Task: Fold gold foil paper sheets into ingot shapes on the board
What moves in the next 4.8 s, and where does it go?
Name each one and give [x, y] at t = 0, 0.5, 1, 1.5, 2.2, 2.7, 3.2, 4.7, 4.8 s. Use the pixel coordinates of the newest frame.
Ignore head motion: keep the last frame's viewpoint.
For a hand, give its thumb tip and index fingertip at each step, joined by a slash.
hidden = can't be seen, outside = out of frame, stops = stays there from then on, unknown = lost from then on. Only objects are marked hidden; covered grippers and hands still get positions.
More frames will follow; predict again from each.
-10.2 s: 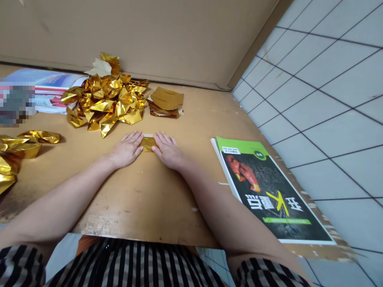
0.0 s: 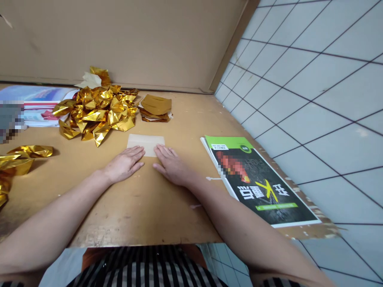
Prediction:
left hand: [143, 163]/[145, 153] [162, 170]/[160, 151] [137, 167]/[139, 150] [139, 168]/[139, 149] [158, 171]/[156, 151] [132, 166]/[131, 149] unknown
right hand: [150, 163]/[151, 148] [153, 163]/[154, 148] [154, 164]/[153, 148] [127, 166]/[131, 147] [154, 165]/[153, 150] [153, 165]/[152, 149] [154, 164]/[153, 150] [154, 146]/[151, 146] [153, 148]/[151, 148]

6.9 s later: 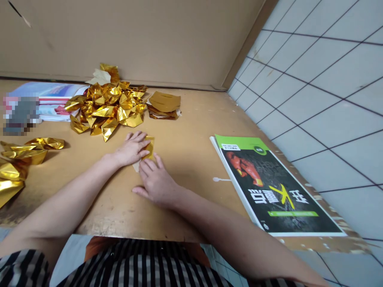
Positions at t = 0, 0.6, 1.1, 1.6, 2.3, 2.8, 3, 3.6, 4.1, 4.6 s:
gold foil paper sheet with pale backing: [145, 154] [161, 146] [162, 145] [157, 144] [157, 143] stops
left hand: [148, 150]/[151, 142] [152, 145]/[156, 141] [154, 156]/[156, 153] [149, 153]/[150, 148] [155, 163]/[152, 145] [155, 160]/[152, 143] [155, 161]/[152, 143] [169, 162]/[164, 143] [157, 161]/[154, 144] [149, 160]/[147, 143]
right hand: [130, 188]/[136, 168] [141, 164]/[140, 148] [152, 150]/[150, 135] [159, 153]/[162, 141] [158, 155]/[161, 141] [150, 151]/[153, 139] [149, 152]/[151, 140] [160, 151]/[163, 139] stops

